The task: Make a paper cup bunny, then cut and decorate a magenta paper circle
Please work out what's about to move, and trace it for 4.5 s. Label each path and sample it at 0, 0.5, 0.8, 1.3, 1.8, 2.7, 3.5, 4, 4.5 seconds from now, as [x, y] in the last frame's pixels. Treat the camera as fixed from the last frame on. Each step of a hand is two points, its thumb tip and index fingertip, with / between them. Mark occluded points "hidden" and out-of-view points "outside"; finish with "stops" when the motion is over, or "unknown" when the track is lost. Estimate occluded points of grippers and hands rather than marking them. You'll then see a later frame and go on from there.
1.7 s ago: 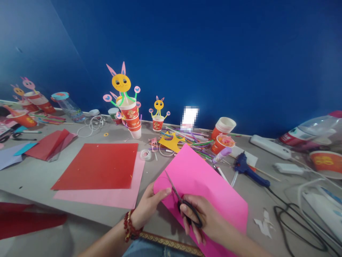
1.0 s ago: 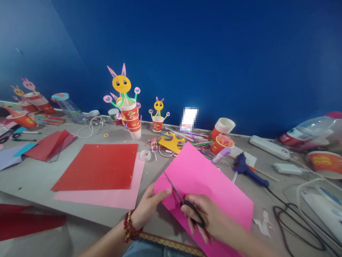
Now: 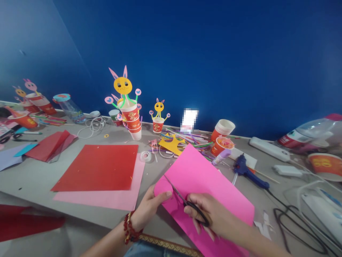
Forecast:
magenta paper sheet: [208, 191] [209, 192] [209, 192] [206, 201] [205, 203] [205, 203] [206, 211] [207, 211] hidden
black-handled scissors: [185, 201] [186, 201] [187, 201] [188, 198] [188, 196] [189, 196] [191, 196] stops
left hand: [170, 191]/[173, 191] [171, 191]/[173, 190] [171, 190]/[173, 190] [167, 187]/[171, 195] [168, 187]/[171, 196] [167, 188]/[170, 199] stops
right hand: [181, 210]/[194, 216] [183, 210]/[195, 216] [184, 210]/[198, 215] [184, 207]/[196, 212] [184, 204]/[198, 210] [185, 203]/[200, 208] [188, 206]/[205, 205] stops

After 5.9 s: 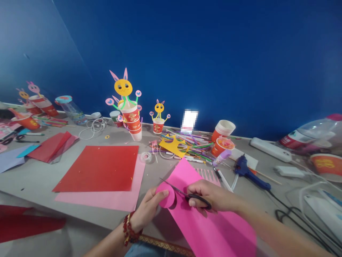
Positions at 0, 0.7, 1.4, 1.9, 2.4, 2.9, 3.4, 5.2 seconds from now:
magenta paper sheet: hidden [196, 214] [194, 204] [186, 192] [197, 203] [191, 201] [188, 200] [160, 187]
magenta paper circle: hidden [161, 178] [166, 170] [164, 169] [174, 182] [169, 172] [167, 167] [118, 173]
black-handled scissors: [187, 196] [183, 189] [187, 186] [189, 191] [216, 228] [189, 187] [180, 179] [239, 182]
right hand: [186, 202]/[199, 206] [176, 195]/[189, 197] [180, 193]/[188, 197] [178, 201]/[187, 206] [202, 235]/outside [180, 188]/[186, 196] [177, 179]/[180, 186] [232, 196]/[215, 181]

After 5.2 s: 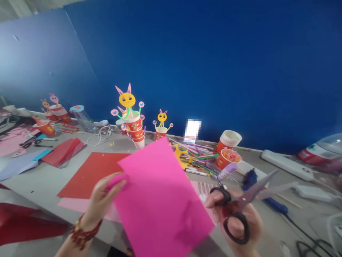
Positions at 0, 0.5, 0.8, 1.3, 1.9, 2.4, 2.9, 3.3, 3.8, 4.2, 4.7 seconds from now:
magenta paper sheet: [159, 200] [127, 191] [110, 186] stops
magenta paper circle: [116, 182] [122, 180] [126, 179] [173, 183] stops
black-handled scissors: [239, 203] [220, 190] [194, 203] [190, 200] [185, 200] stops
right hand: [230, 218]/[214, 199] [217, 198]/[209, 196] [186, 211]/[194, 210] [191, 206]/[186, 210] [186, 206]/[185, 211] [186, 207]/[183, 210] [185, 205]/[185, 209] [184, 204]/[184, 210] [184, 205]/[185, 210] [184, 205]/[187, 210] [185, 206]/[188, 211]

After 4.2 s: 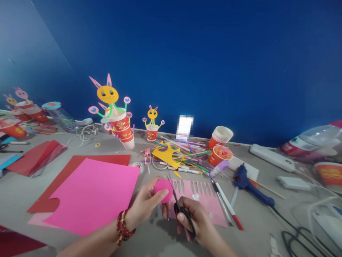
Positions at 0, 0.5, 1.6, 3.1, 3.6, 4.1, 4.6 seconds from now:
right hand: [177, 214]/[180, 216] [177, 214]/[181, 216] [178, 213]/[185, 217] [179, 213]/[188, 216] stops

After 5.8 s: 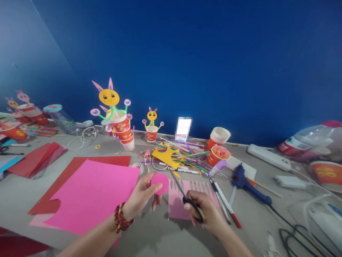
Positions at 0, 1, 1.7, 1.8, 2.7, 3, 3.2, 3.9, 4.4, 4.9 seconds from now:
magenta paper circle: [159, 183] [174, 201] [174, 205] [172, 207] stops
black-handled scissors: [185, 198] [270, 251] [263, 242] [261, 242] [262, 245] stops
white marker with blue tip: [188, 171] [188, 171] [188, 171] [188, 171] [183, 172] [182, 172] [181, 173] [186, 203] [202, 256] [216, 211]
small white marker cap: hidden hidden hidden hidden hidden hidden hidden [163, 203] [162, 243] [172, 199]
left hand: [163, 183]/[162, 186] [172, 204]/[178, 194] [174, 210]/[174, 193] [173, 213]/[174, 201] [169, 223]/[170, 212] [168, 220]/[171, 211] [167, 219]/[172, 210] [166, 204]/[169, 206] [164, 250]/outside [171, 181]/[167, 179]
right hand: [182, 204]/[191, 210] [261, 255]/outside [263, 247]/[269, 252] [264, 252]/[268, 251] [183, 170]/[181, 168] [181, 172]/[183, 170] [182, 172]/[184, 171] [179, 198]/[181, 206] [209, 233]/[199, 256] [207, 202]/[197, 201]

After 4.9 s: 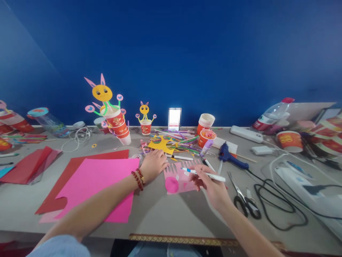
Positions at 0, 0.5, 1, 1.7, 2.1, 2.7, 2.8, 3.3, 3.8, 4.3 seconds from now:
white marker with blue tip: [206, 175] [199, 177] [198, 179] [201, 178] [201, 178] [200, 181] [200, 180] [197, 183] [188, 182] [187, 183]
small white marker cap: [171, 176] [173, 159] stops
left hand: [169, 163]/[165, 162] [165, 203]/[171, 191] [169, 197]/[171, 183] [171, 195]/[174, 180] [174, 192]/[175, 180] [172, 213]/[175, 194] [173, 214]/[175, 193] [174, 218]/[175, 195] stops
right hand: [198, 169]/[191, 172] [190, 173]/[185, 172] [188, 174]/[183, 171] [191, 172]/[186, 171] [191, 172]/[186, 171] [189, 175]/[184, 176] [189, 174]/[184, 175] [183, 178]/[183, 180] [177, 180]/[178, 184] [176, 180]/[177, 184]

